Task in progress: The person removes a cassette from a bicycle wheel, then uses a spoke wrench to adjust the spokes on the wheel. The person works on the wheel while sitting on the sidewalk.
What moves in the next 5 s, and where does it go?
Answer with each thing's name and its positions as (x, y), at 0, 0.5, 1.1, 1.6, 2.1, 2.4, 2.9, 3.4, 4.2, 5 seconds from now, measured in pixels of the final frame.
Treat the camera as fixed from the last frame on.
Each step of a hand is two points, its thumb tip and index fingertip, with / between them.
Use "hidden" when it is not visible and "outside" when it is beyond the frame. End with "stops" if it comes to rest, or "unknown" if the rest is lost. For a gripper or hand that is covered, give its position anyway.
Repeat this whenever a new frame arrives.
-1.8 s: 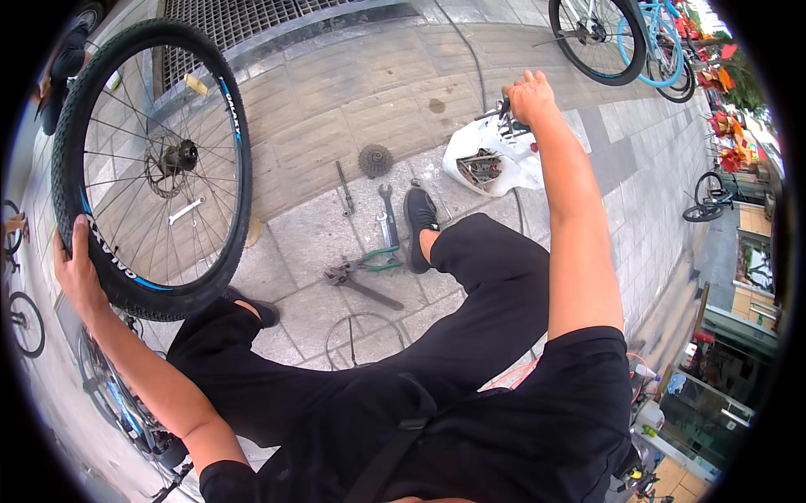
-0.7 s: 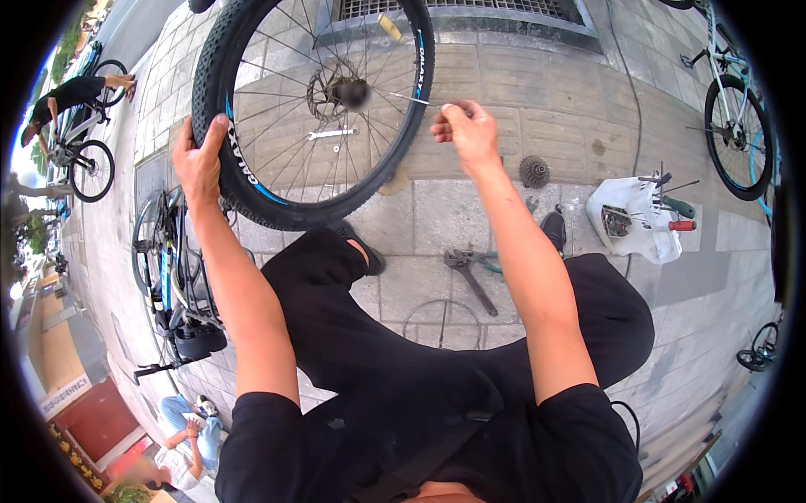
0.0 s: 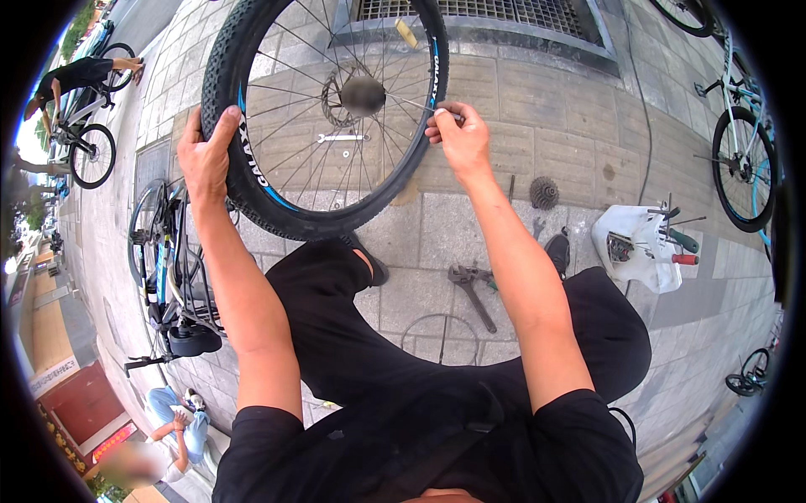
black bicycle wheel with disc rotor: (345, 97) (350, 98) (349, 95) (355, 95) stops
thin screwdriver with dark handle: (431, 109) (432, 109) (435, 108) (438, 124) (432, 130) (437, 131) (430, 132) (434, 138) (447, 143) (442, 134)
right hand: (441, 110)/(438, 108) (433, 110)/(433, 107) (452, 105)/(448, 109) (451, 120)/(448, 124) (447, 130)/(448, 135) (454, 131)/(453, 136) (445, 133)/(445, 137) (451, 140)/(451, 146) (466, 144)/(464, 149) (463, 135)/(459, 139)

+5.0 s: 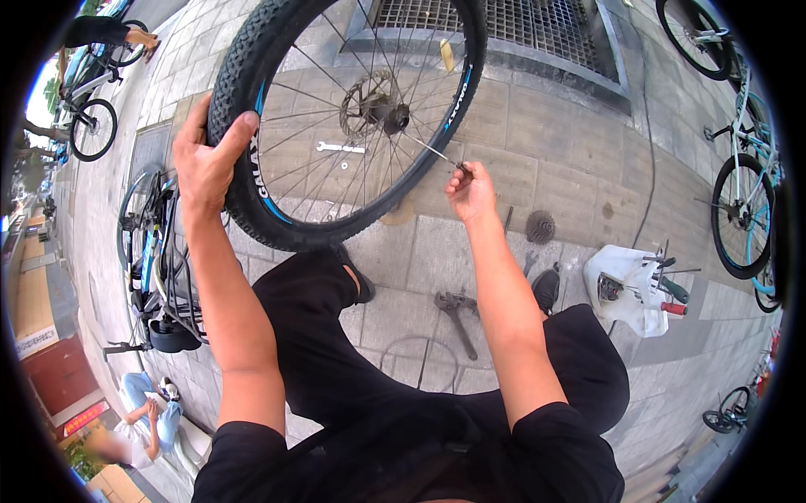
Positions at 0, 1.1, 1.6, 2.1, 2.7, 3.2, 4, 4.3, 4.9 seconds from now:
black bicycle wheel with disc rotor: (370, 111) (375, 107) (377, 113) (379, 113) (352, 118) (351, 120) (363, 115) (362, 113) (356, 116)
thin screwdriver with dark handle: (447, 158) (455, 148) (477, 149) (483, 232) (445, 133) (449, 140) (446, 162) (433, 162) (422, 160)
left hand: (253, 116)/(233, 96) (256, 115)/(234, 94) (263, 108)/(238, 89) stops
right hand: (468, 162)/(464, 166) (475, 146)/(472, 153) (497, 150)/(492, 155) (475, 231)/(476, 231) (467, 156)/(453, 137) (461, 152)/(455, 136) (452, 162)/(442, 157) (442, 168)/(430, 161) (431, 167)/(422, 160)

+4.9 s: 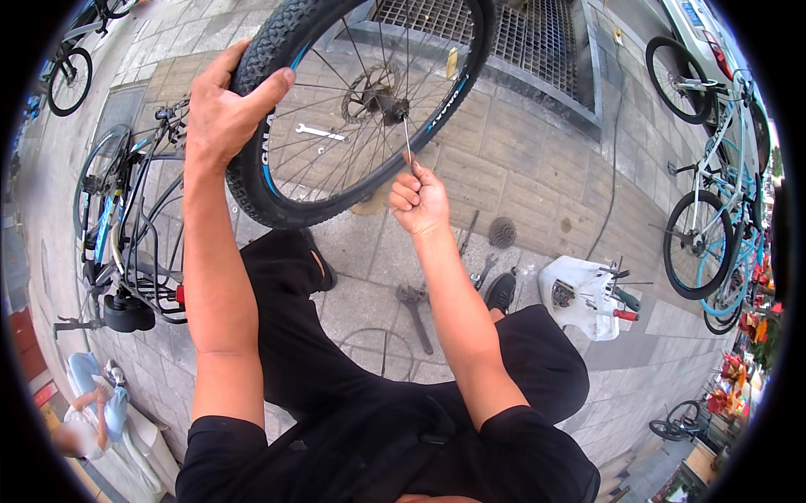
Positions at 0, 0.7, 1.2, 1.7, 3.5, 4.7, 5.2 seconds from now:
black bicycle wheel with disc rotor: (375, 101) (391, 90) (398, 73) (375, 91) (380, 92) (398, 85) (388, 87)
thin screwdriver with dark handle: (409, 155) (507, 133) (531, 86) (540, 57) (449, 139) (422, 155) (440, 152)
left hand: (290, 75)/(262, 49) (290, 64)/(263, 45) (281, 38)/(250, 26) (228, 69)/(191, 53) (334, 49)/(301, 25) (329, 47)/(288, 27) (328, 48)/(286, 21)
right hand: (417, 163)/(410, 155) (507, 151)/(491, 144) (529, 94)/(527, 94) (532, 63)/(536, 65) (454, 152)/(454, 139) (428, 167)/(419, 154) (447, 162)/(445, 155)

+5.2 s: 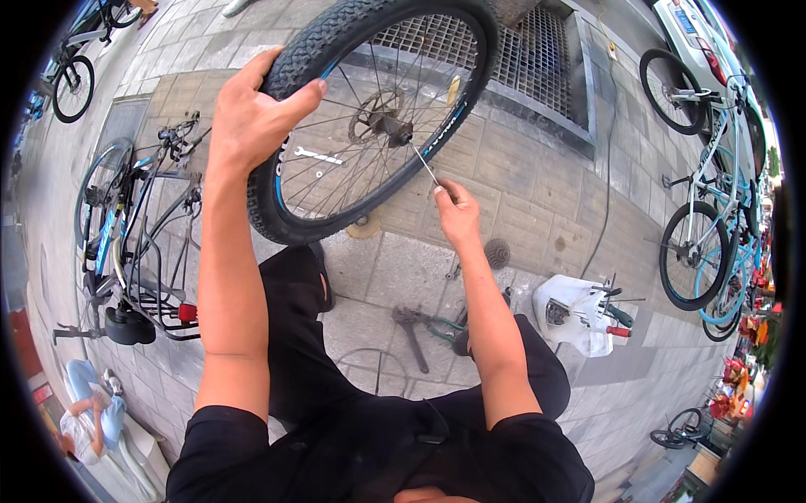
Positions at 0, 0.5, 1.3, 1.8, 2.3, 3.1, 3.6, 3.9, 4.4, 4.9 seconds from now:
thin screwdriver with dark handle: (433, 177) (434, 175) (436, 171) (433, 165) (429, 169) (415, 171) (425, 143) (421, 146) (417, 147) (412, 159)
left hand: (322, 86)/(283, 55) (325, 87)/(286, 56) (315, 85)/(287, 60) (319, 84)/(290, 61) (305, 83)/(275, 63) (281, 72)/(246, 63) unknown
right hand: (440, 188)/(438, 180) (438, 188)/(439, 174) (444, 175)/(431, 169) (442, 174)/(436, 164) (439, 171)/(426, 165) (422, 173)/(412, 174) (433, 160)/(428, 145) (434, 163)/(429, 149) (433, 153)/(420, 141) (419, 163)/(409, 156)

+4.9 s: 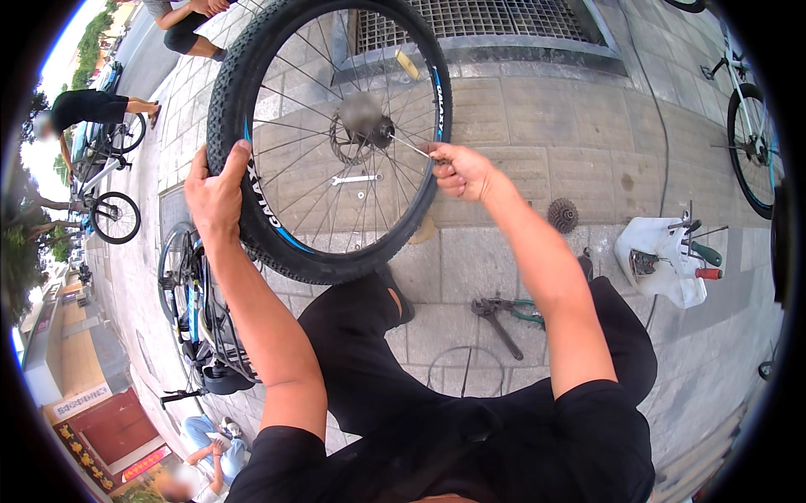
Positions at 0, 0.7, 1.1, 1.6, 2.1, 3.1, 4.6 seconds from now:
black bicycle wheel with disc rotor: (356, 133) (351, 133) (353, 135) (355, 127) (360, 124) (381, 100) (389, 243)
thin screwdriver with dark handle: (424, 153) (424, 148) (442, 160) (497, 118) outside (497, 63) (445, 181)
left hand: (243, 143)/(228, 141) (244, 141)/(228, 141) (248, 143)/(234, 142) (237, 154)/(225, 152) (216, 166)/(198, 165) (252, 141)/(212, 135) (427, 278)/(368, 248)
right hand: (432, 154)/(421, 150) (437, 155)/(428, 145) (455, 160)/(444, 159) (495, 129)/(493, 129) (515, 3)/outside (499, 69)/(490, 72) (383, 200)/(452, 177)

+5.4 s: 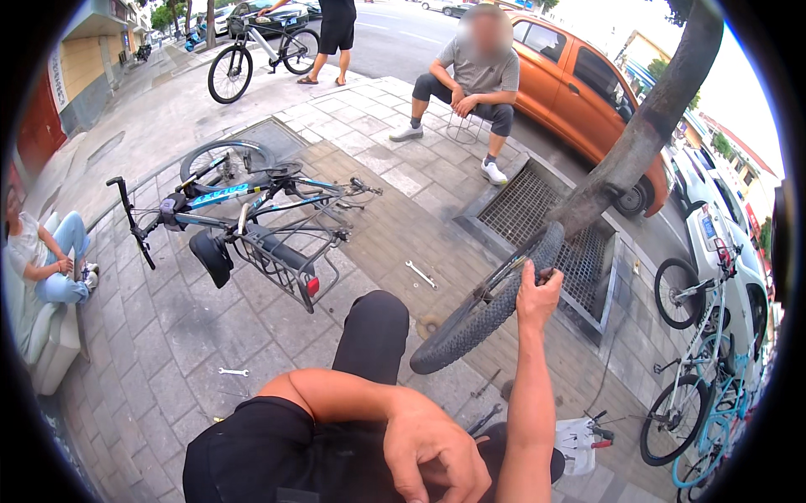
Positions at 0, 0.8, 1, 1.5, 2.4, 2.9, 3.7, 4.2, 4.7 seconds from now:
black bicycle wheel with disc rotor: (494, 296) (498, 303) (501, 302) (502, 314) (498, 309) (493, 296) (559, 292) (556, 311) (555, 301)
thin screwdriver with dark handle: (543, 273) (537, 268) (533, 252) (535, 255) (534, 278) (502, 372) hidden hidden hidden
left hand: outside outside outside (177, 456)/(227, 482) (426, 389)/(446, 368) (486, 284)/(473, 267) (430, 215)/(436, 217) (440, 235)/(448, 241) (441, 232)/(443, 240)
right hand: (530, 264)/(543, 276) (531, 263)/(542, 276) (525, 259)/(538, 269) (521, 268)/(536, 276) (516, 282)/(525, 295) (495, 369)/(485, 373) (610, 385)/(595, 384) (636, 401)/(623, 391) (640, 392)/(628, 382)

